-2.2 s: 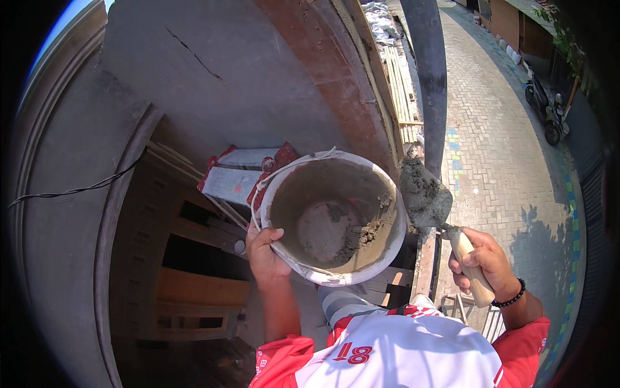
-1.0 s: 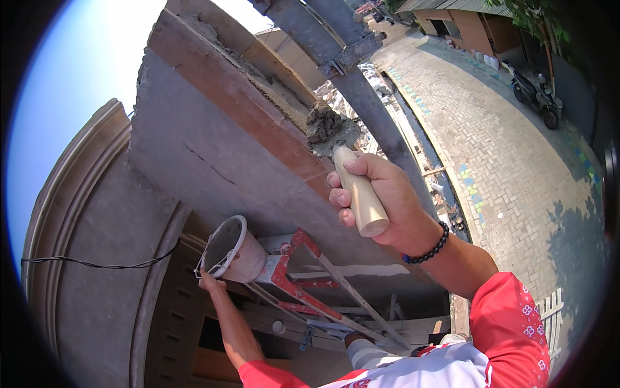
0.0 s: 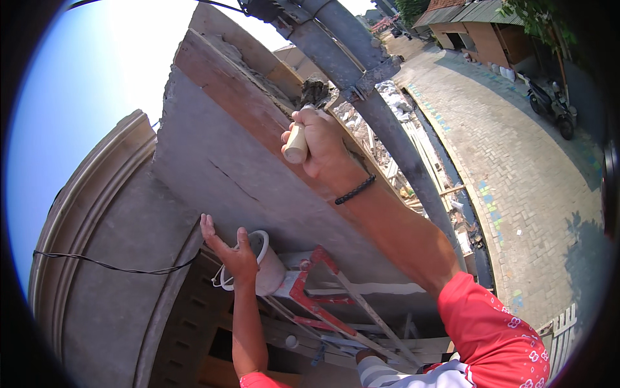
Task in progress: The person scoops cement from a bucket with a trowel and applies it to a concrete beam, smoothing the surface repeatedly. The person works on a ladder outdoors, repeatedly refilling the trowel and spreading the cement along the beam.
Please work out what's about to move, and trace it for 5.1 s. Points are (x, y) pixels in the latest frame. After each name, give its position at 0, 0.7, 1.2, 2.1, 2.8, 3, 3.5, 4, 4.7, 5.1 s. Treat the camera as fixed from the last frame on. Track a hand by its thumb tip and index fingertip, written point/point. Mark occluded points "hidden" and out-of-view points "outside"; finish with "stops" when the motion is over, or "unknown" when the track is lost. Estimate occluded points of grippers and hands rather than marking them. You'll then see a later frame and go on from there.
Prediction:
wooden-handled trowel: (308, 112) (300, 104) (292, 104) (292, 111) (292, 133) (327, 145) (328, 156) (354, 154) (348, 211) (352, 139)
left hand: (240, 231)/(208, 216) (327, 163)/(313, 131) (331, 174)/(312, 142) (330, 172)/(322, 150) (323, 168)/(295, 138) (326, 173)/(291, 133) (324, 172)/(289, 131) (326, 170)/(291, 130) (319, 169)/(290, 133) (330, 173)/(291, 132)
right hand: (296, 114)/(297, 115) (289, 109)/(291, 111) (274, 131)/(292, 118) (287, 156)/(297, 139) (306, 196)/(307, 161) (340, 189)/(338, 145) (343, 194)/(341, 174) (364, 197)/(364, 162) (361, 256)/(361, 217) (363, 149)/(360, 157)

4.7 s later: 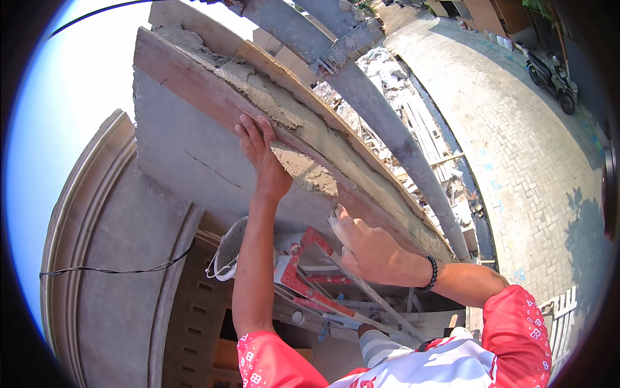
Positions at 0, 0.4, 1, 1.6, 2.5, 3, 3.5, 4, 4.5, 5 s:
wooden-handled trowel: (329, 199) (325, 121) (301, 90) (413, 195) (324, 88) (241, 68) (234, 67) (270, 81) (321, 125) (339, 145)
left hand: (299, 151)/(262, 117) (312, 155)/(263, 116) (317, 154)/(266, 114) unknown
right hand: (346, 248)/(344, 205) (337, 132)/(337, 140) (297, 83)/(313, 96) (435, 206)/(433, 188) (375, 107)/(388, 91) (367, 104)/(378, 97) (289, 42)/(299, 42) (311, 90)/(310, 86) (362, 139)/(358, 129) (384, 174)/(384, 158)

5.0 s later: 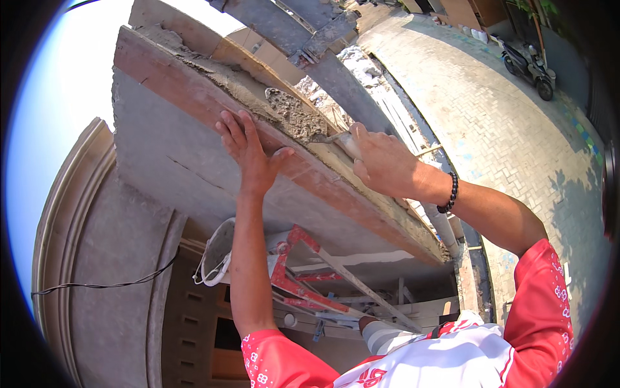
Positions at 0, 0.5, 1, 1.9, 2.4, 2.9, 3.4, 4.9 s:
white plastic cement bucket: (219, 252) (219, 252) (219, 252) (219, 252) (219, 252) (219, 252) (219, 252) (233, 258)
wooden-handled trowel: (320, 136) (345, 174) (258, 90) (378, 199) (282, 127) (396, 187) (417, 231) (489, 295)
left hand: (291, 149)/(242, 112) (294, 148)/(243, 112) (295, 147)/(243, 110) (293, 148)/(245, 111) (300, 141)/(250, 105) (294, 142)/(242, 107) (283, 143)/(233, 108) (198, 275)/(211, 283)
right hand: (366, 162)/(365, 146) (378, 197)/(377, 175) (308, 114)/(308, 93) (388, 216)/(394, 207) (298, 150)/(305, 146) (415, 211)/(414, 203) (418, 245)/(421, 244) (492, 307)/(498, 306)

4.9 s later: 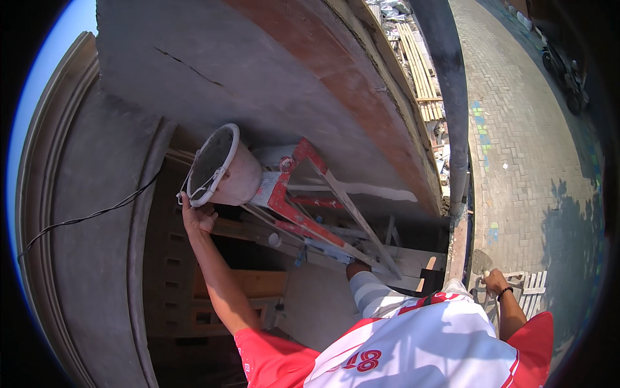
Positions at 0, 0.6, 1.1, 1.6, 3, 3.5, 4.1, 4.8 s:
white plastic cement bucket: (224, 170) (213, 166) (366, 197) (403, 198) (439, 214) (441, 201) (453, 217) (424, 206)
wooden-handled trowel: (483, 270) (465, 213) (410, 161) (436, 172) (429, 243) (462, 217) (459, 241) (449, 239)
left hand: (182, 191)/(197, 199) (176, 197)/(166, 182) (323, 215)/(312, 180) (373, 217)/(370, 195) (391, 212)/(398, 175) (391, 207)/(391, 169) (421, 211)/(425, 177) (376, 220)/(370, 194)
right hand: (483, 283)/(487, 285) (477, 252)/(480, 234) (467, 203)/(452, 172) (460, 211)/(457, 194) (450, 280)/(444, 271) (490, 260)/(482, 229) (483, 272)/(476, 260) (467, 282)/(453, 262)

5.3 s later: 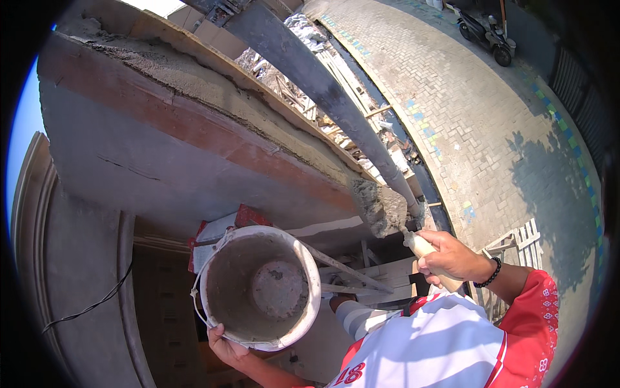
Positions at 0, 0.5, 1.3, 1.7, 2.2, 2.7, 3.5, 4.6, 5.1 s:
white plastic cement bucket: (260, 288) (186, 262) (192, 253) (193, 253) (186, 253) stops
wooden-handled trowel: (399, 227) (390, 208) (335, 162) (326, 156) (312, 158) (311, 160) (300, 160) (338, 166) (329, 160)
left hand: (221, 328)/(214, 304) (163, 298)/(162, 292) (161, 284)/(168, 271) (157, 288)/(165, 278) (168, 269)/(140, 271) (261, 145)/(192, 122) (267, 137)/(201, 112) (248, 152)/(183, 130) unknown
right hand: (421, 265)/(416, 256) (406, 240)/(394, 228) (344, 192)/(339, 182) (324, 184)/(325, 178) (313, 194)/(320, 175) (315, 203)/(321, 184) (292, 206)/(305, 186) (354, 173)/(361, 182) (341, 158)/(350, 172)

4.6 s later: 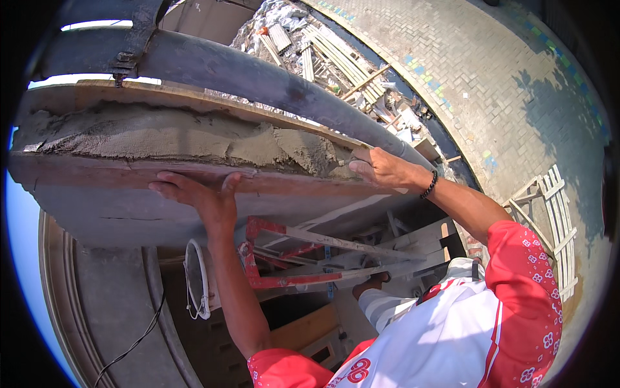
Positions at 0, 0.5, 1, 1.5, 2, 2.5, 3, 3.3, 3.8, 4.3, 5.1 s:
wooden-handled trowel: (334, 160) (325, 154) (355, 177) (324, 174) (289, 190) (321, 147) (353, 177) (360, 185) (312, 213) (338, 163) (323, 188)
right hand: (353, 166)/(364, 172) (337, 149)/(351, 162) (365, 176)/(377, 189) (327, 166)/(337, 182) (297, 180)/(319, 198) (328, 140)/(348, 152) (362, 172)/(371, 186) (364, 182)/(372, 199) (327, 198)/(348, 216) (341, 158)/(364, 177) (327, 183)/(337, 200)

